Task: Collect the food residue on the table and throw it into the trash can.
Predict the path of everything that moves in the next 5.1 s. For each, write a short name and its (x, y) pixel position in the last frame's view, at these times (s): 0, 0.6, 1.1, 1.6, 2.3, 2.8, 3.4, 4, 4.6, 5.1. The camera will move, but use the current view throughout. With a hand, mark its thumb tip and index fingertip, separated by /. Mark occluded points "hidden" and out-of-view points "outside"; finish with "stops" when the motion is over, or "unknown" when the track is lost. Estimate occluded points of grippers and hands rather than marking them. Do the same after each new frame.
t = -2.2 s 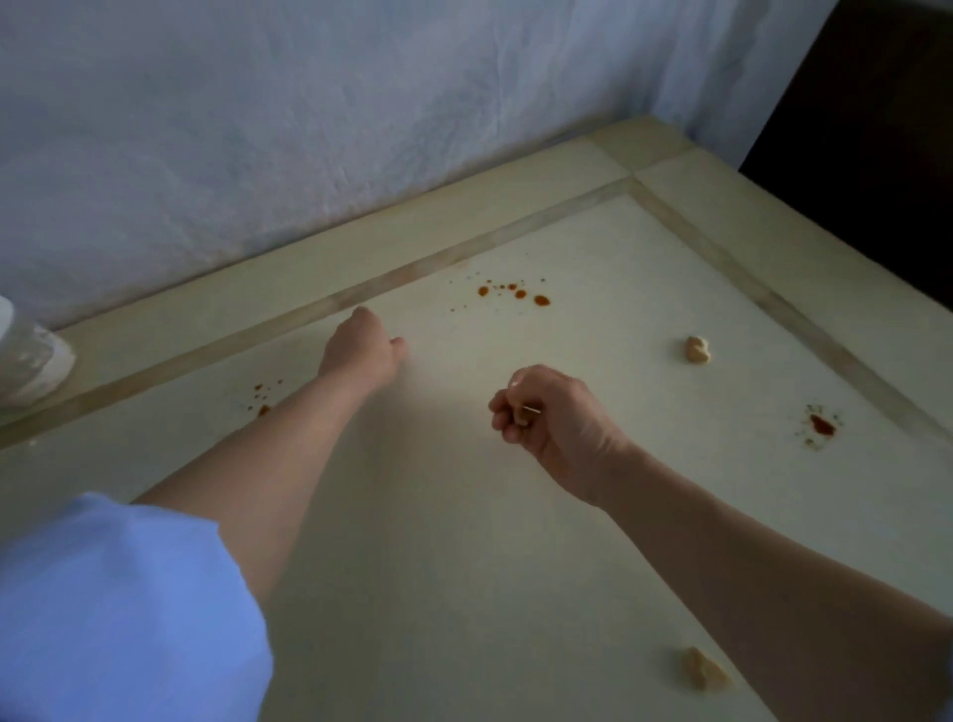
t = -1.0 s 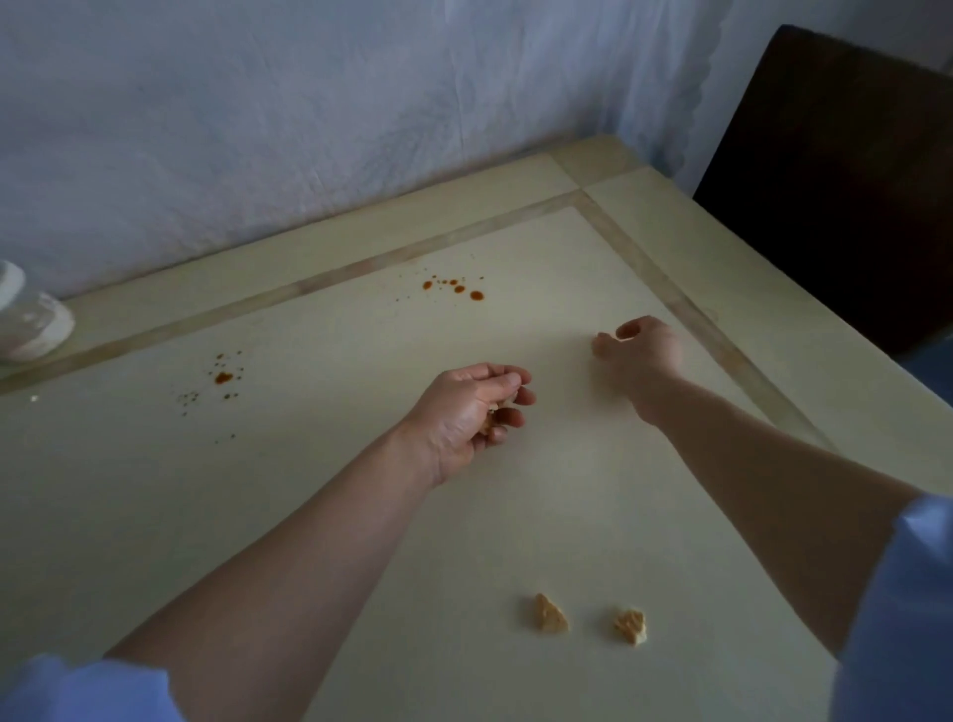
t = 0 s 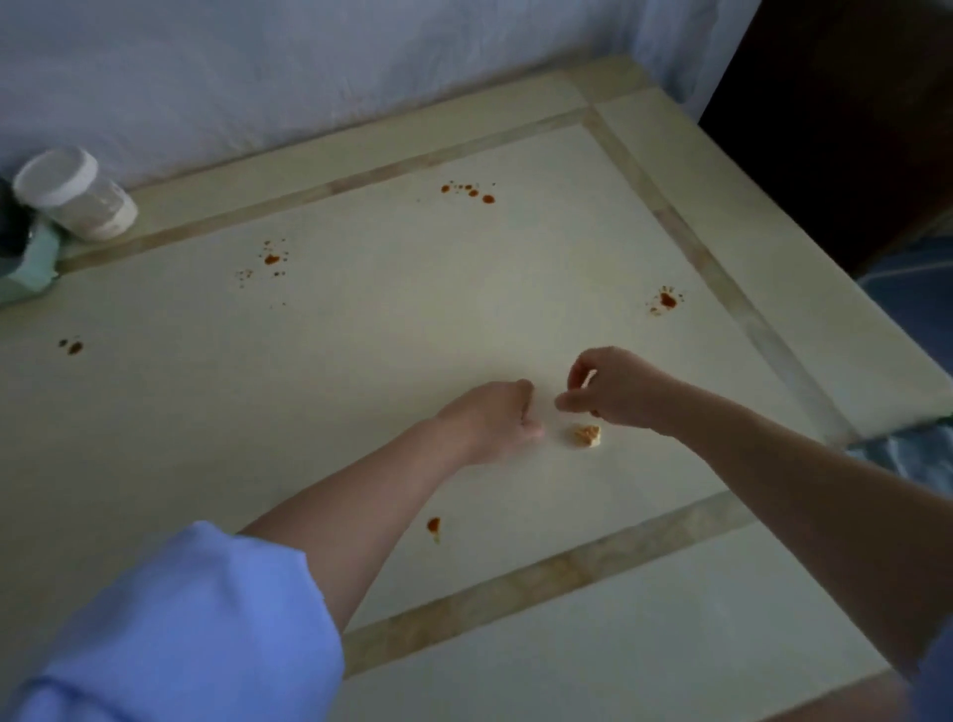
handful of food scraps: hidden (331, 503) (184, 611) (111, 628) outside (783, 659) hidden hidden hidden outside
left hand: (540, 424)/(523, 415) (357, 470)/(357, 476) (197, 568)/(196, 585) (113, 568)/(127, 587) outside (813, 508)/outside unknown
right hand: (558, 405)/(573, 398) (449, 437)/(443, 454) (270, 520)/(287, 507) (174, 539)/(173, 550) outside (861, 538)/(831, 465) unknown

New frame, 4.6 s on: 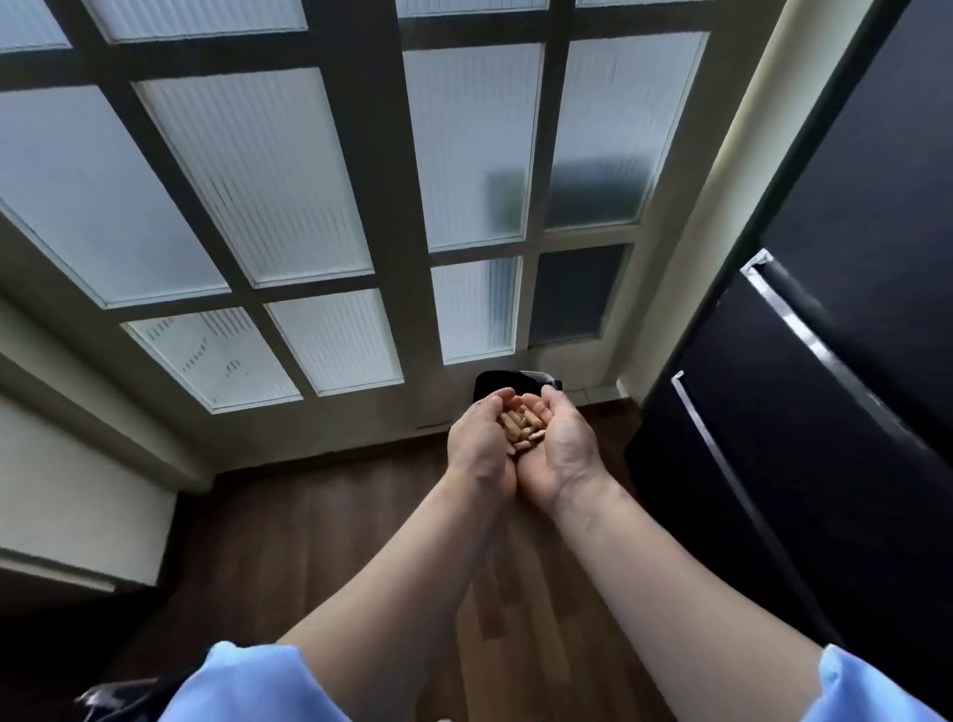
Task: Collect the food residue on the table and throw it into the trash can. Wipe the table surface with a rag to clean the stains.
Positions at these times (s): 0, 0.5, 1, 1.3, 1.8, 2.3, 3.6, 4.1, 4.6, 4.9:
handful of food scraps: (521, 429) (521, 382) hidden hidden hidden hidden hidden hidden hidden hidden
left hand: (504, 402)/(519, 393) (506, 361)/(517, 362) (504, 335)/(509, 336) (490, 300)/(497, 292) (336, 363)/(344, 348) unknown
right hand: (536, 387)/(528, 399) (530, 355)/(515, 371) (517, 328)/(512, 336) (501, 294)/(490, 296) (341, 342)/(328, 354) unknown

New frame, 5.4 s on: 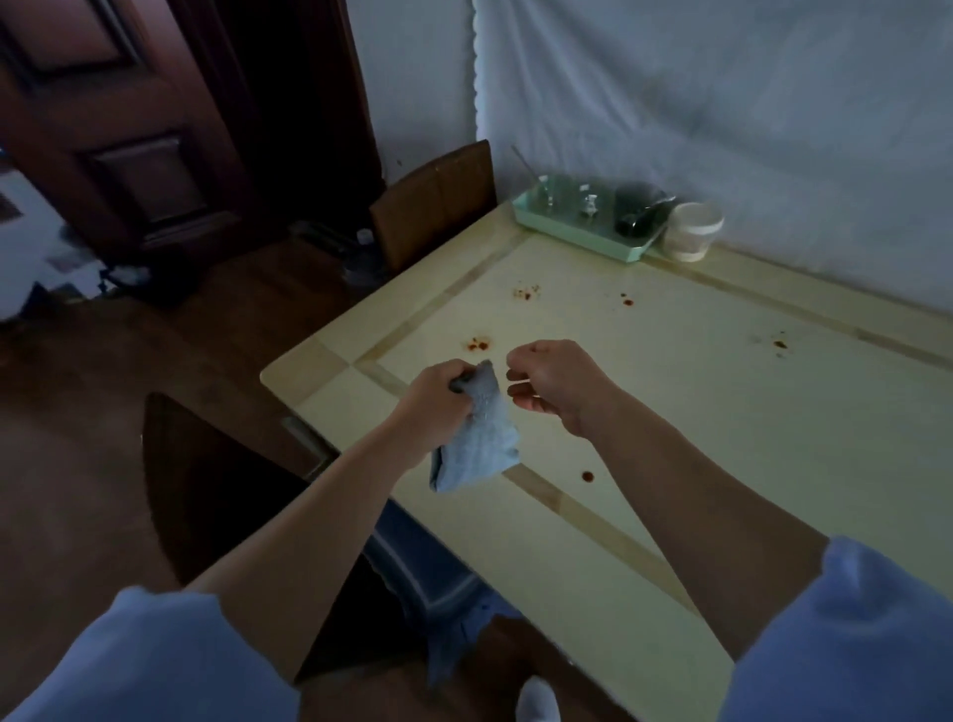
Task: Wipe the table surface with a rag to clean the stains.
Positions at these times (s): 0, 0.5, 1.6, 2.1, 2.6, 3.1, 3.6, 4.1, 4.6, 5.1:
blue-gray rag: (475, 432) (436, 354) (468, 350) (488, 323) (501, 301) (516, 280) (522, 277) (538, 285) (611, 296) (630, 295)
left hand: (459, 397)/(487, 384) (430, 330)/(453, 327) (487, 357)/(490, 332) (516, 330)/(510, 308) (529, 309)/(508, 281) (539, 284)/(524, 264) (546, 282)/(530, 264) (562, 289)/(545, 269) (637, 302)/(632, 279) (655, 300)/(654, 279)
right hand: (509, 363)/(502, 370) (480, 316)/(476, 322) (530, 345)/(542, 332) (536, 347)/(573, 314) (538, 343)/(570, 321) (548, 322)/(563, 304) (551, 319)/(563, 308) (573, 317)/(573, 300) (630, 332)/(666, 327) (633, 328)/(666, 321)

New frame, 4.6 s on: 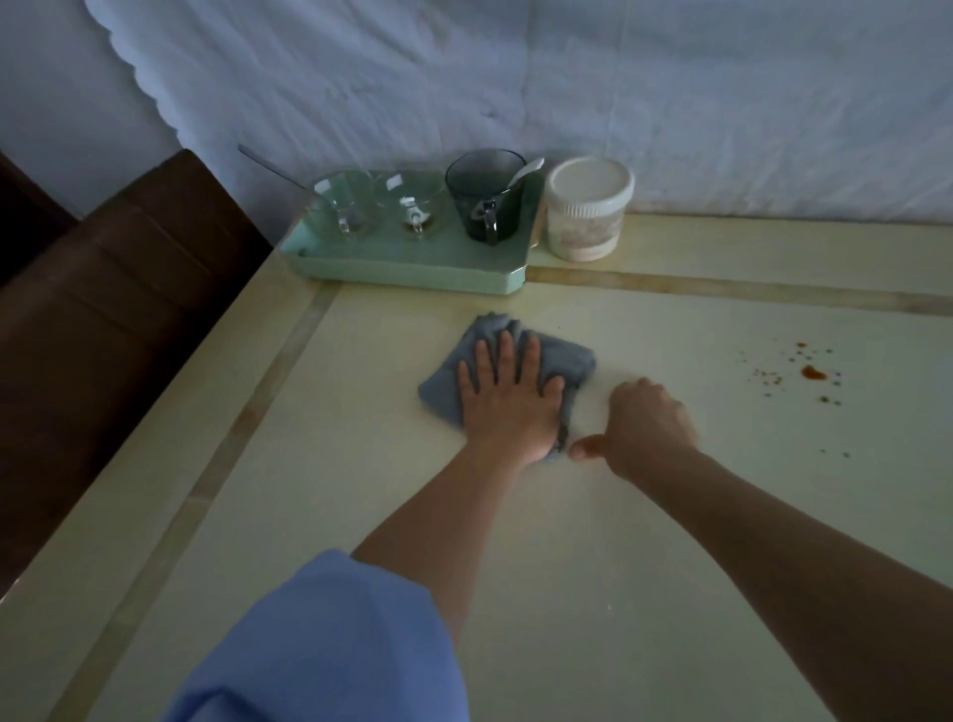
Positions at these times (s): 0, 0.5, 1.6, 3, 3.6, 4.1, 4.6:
blue-gray rag: (508, 381) (536, 366) (584, 363) (821, 360) (767, 426) (786, 382) (951, 332)
left hand: (555, 374)/(529, 329) (582, 357)/(563, 315) (631, 354)/(597, 312) (881, 355)/(849, 308) (824, 426)/(785, 366) (874, 381)/(802, 331) outside
right hand: (569, 449)/(619, 404) (571, 440)/(616, 392) (748, 379)/(738, 321) outside/(943, 345) outside/(947, 400) (918, 420)/(905, 374) outside

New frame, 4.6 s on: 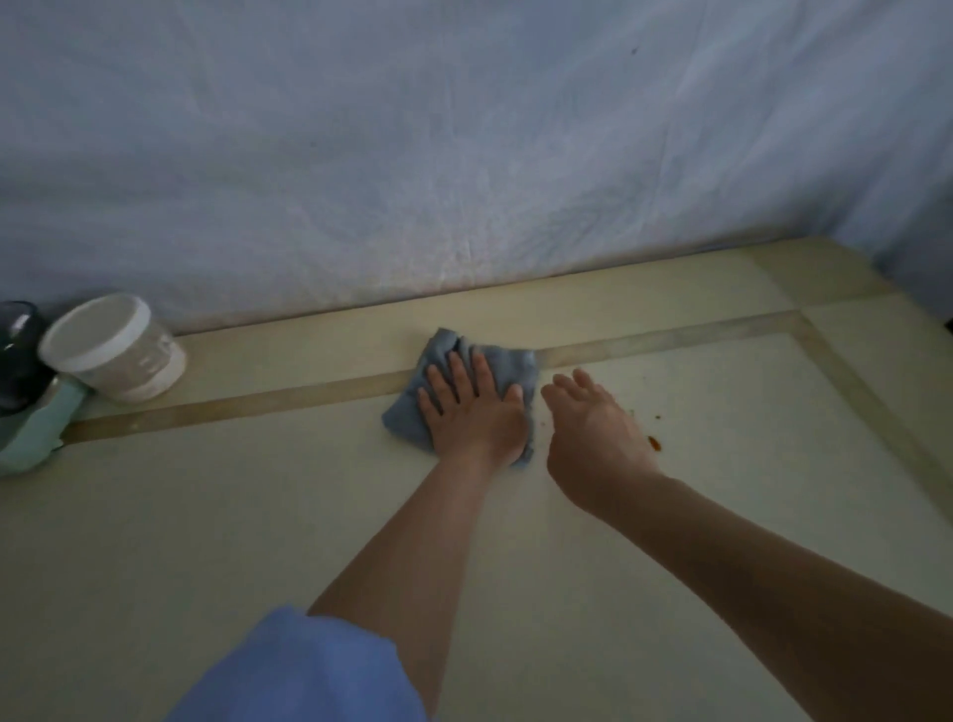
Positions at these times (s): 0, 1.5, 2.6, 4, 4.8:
blue-gray rag: (463, 396) (631, 391) (719, 567) outside outside
left hand: (512, 383)/(471, 348) (689, 383)/(642, 343) (798, 588)/(743, 503) outside outside
right hand: (557, 417)/(538, 374) (778, 430)/(776, 361) (898, 547)/(855, 482) outside outside

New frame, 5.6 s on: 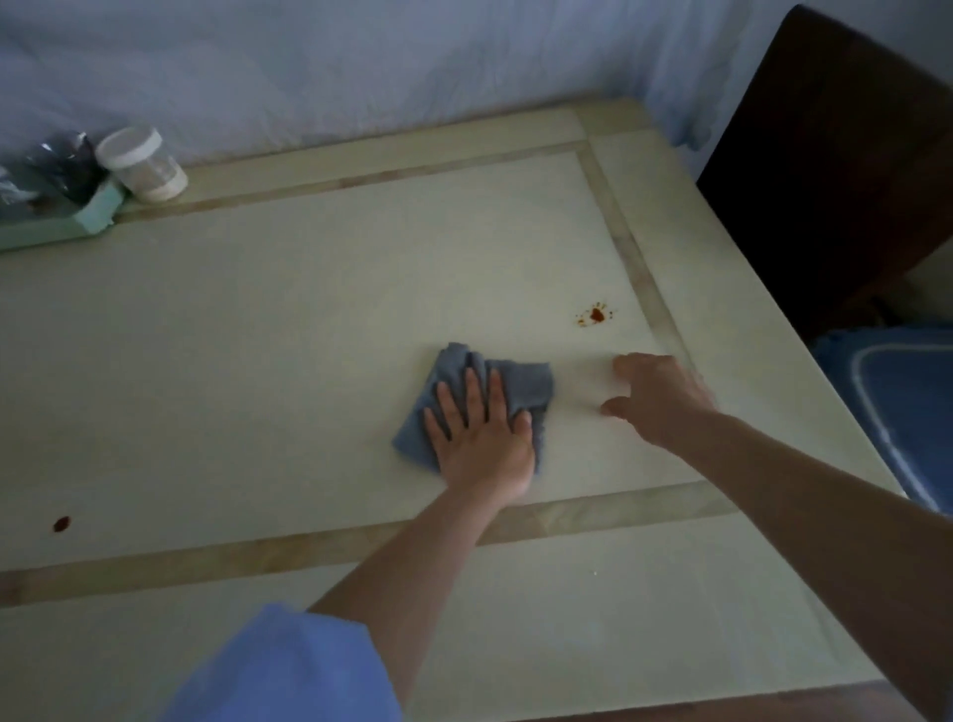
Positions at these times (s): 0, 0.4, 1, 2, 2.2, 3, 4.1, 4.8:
blue-gray rag: (476, 411) (538, 324) (602, 329) (675, 326) (736, 371) (577, 499) (107, 614) (422, 543)
left hand: (517, 405)/(486, 363) (568, 319)/(552, 284) (644, 337)/(633, 298) (731, 350)/(714, 304) (790, 404)/(796, 353) (643, 528)/(619, 454) (165, 605)/(141, 547) (458, 575)/(465, 501)
right hand: (604, 401)/(616, 375) (645, 388)/(688, 344) (659, 379)/(701, 334) (842, 387)/(808, 340) (867, 396)/(830, 360) (645, 512)/(660, 503) (311, 520)/(328, 487) (465, 496)/(480, 481)

